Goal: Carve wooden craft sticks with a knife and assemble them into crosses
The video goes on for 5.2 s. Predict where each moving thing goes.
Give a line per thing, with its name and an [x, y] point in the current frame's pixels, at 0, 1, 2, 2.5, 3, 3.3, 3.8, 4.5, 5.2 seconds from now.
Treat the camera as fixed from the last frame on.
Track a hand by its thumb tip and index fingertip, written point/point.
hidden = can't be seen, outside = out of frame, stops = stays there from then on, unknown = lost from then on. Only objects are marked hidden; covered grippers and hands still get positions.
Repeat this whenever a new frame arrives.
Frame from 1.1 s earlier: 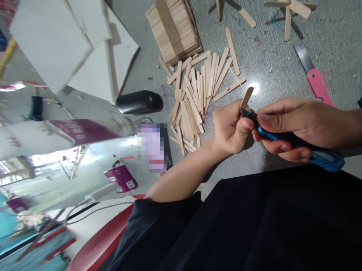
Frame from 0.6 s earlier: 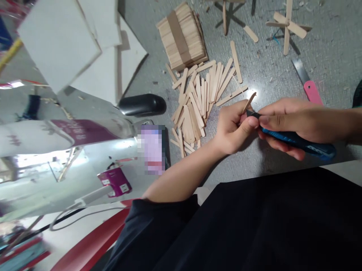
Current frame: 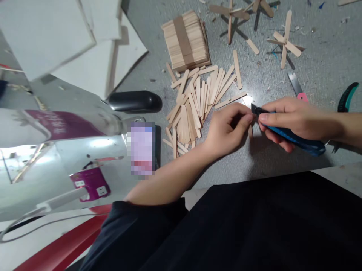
blue and black utility knife: [287, 133] [276, 123] [270, 124] [269, 125] [268, 129] [266, 130] [264, 130] [264, 128] [266, 127]
wooden craft stick: [251, 128] [250, 123] [255, 120] stops
left hand: [254, 115]/[250, 121] [242, 120]/[241, 124] [248, 124]/[242, 128] [250, 124]/[243, 129] [251, 132]/[242, 139] [249, 133]/[242, 142] [248, 134]/[241, 143] [248, 133]/[239, 144] [247, 130]/[240, 141]
right hand: [246, 123]/[265, 131] [264, 129]/[276, 126] [262, 127]/[277, 123] [262, 128]/[275, 125] [260, 132]/[277, 124] [259, 135]/[273, 126] [259, 133]/[267, 124] [257, 133]/[269, 123] [259, 132]/[274, 123]

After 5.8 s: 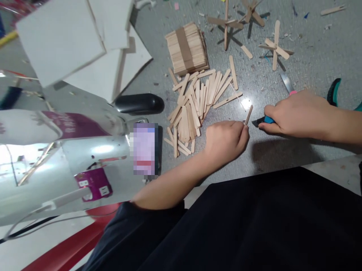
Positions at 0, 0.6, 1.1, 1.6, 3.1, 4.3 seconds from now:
blue and black utility knife: [268, 120] [262, 127] [262, 125] [267, 119] [261, 122] [268, 123]
left hand: [244, 128]/[238, 140] [242, 129]/[238, 139] [242, 131]/[237, 141] [240, 126]/[242, 121] [242, 126]/[246, 120] [247, 124]/[249, 114]
right hand: [259, 126]/[275, 118] [254, 132]/[270, 124] [253, 131]/[267, 125] [252, 125]/[271, 127] [245, 131]/[272, 139] [257, 133]/[269, 131]

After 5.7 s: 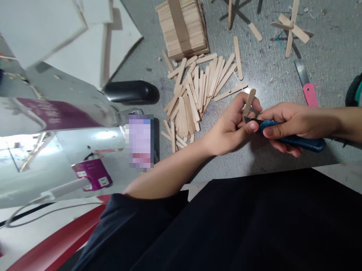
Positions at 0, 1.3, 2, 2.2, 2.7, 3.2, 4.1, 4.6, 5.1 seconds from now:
blue and black utility knife: [283, 135] [282, 129] [269, 112] [270, 114] [267, 111] [272, 120] [274, 128] [276, 129] [273, 129]
wooden craft stick: [248, 105] [245, 109] [223, 97] [227, 101] [224, 96] [230, 96] [240, 103] stops
left hand: [260, 131]/[258, 115] [264, 140]/[254, 124] [248, 113]/[241, 108] [251, 112]/[242, 109] [247, 110]/[240, 106] [249, 123]/[249, 103] [252, 137]/[259, 114] [250, 140]/[262, 114] [245, 137]/[258, 115]
right hand: [254, 143]/[266, 138] [260, 154]/[263, 137] [272, 129]/[254, 117] [275, 128]/[255, 117] [263, 123]/[257, 123] [258, 144]/[260, 125] [260, 146]/[258, 137] [262, 145]/[256, 140] [259, 146]/[256, 141]

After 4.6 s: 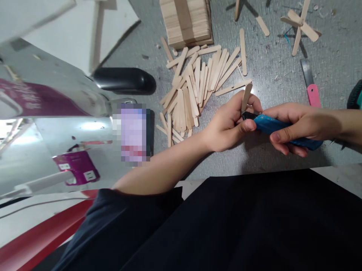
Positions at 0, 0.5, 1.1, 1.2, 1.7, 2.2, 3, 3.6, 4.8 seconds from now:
left hand: [253, 138]/[266, 112] [248, 135]/[261, 113] [245, 139]/[256, 119] [245, 139]/[256, 119] [249, 136]/[260, 113] unknown
right hand: [264, 144]/[257, 138] [262, 144]/[258, 139] [258, 151]/[263, 143] [258, 151]/[264, 143] [258, 148]/[261, 142] [263, 148]/[268, 139] [263, 144]/[264, 137] [265, 148]/[264, 141] [267, 149]/[262, 145]

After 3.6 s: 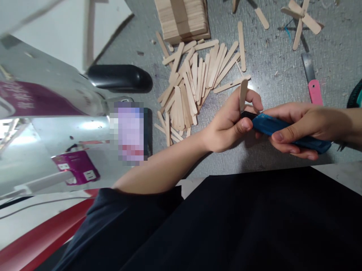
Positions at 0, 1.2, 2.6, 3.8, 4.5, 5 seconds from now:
blue and black utility knife: [282, 129] [282, 130] [281, 130] [283, 122] [279, 121] [280, 119]
wooden craft stick: [243, 98] [245, 100] hidden [254, 87] [255, 86] [258, 85]
left hand: [247, 129]/[259, 109] [250, 134]/[252, 119] unknown
right hand: [265, 146]/[264, 139] [267, 147]/[262, 143] [262, 143]/[258, 138] [271, 132]/[261, 130] [261, 134]/[266, 128] [261, 137]/[267, 129]

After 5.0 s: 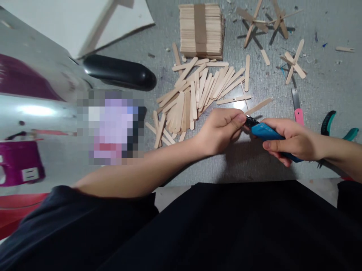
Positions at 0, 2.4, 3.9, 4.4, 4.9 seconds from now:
blue and black utility knife: [271, 135] [278, 124] [267, 123] [265, 125] [270, 127]
wooden craft stick: [257, 107] [243, 118] [245, 120] [244, 119] [249, 121]
left hand: [255, 113]/[240, 134] [237, 116]/[237, 127] [238, 118]/[233, 130] [238, 118]/[233, 129] [239, 121]/[238, 129]
right hand: [255, 150]/[260, 143] [279, 137]/[258, 114] [279, 128]/[257, 114] [277, 130]/[254, 116] [264, 135]/[270, 134]

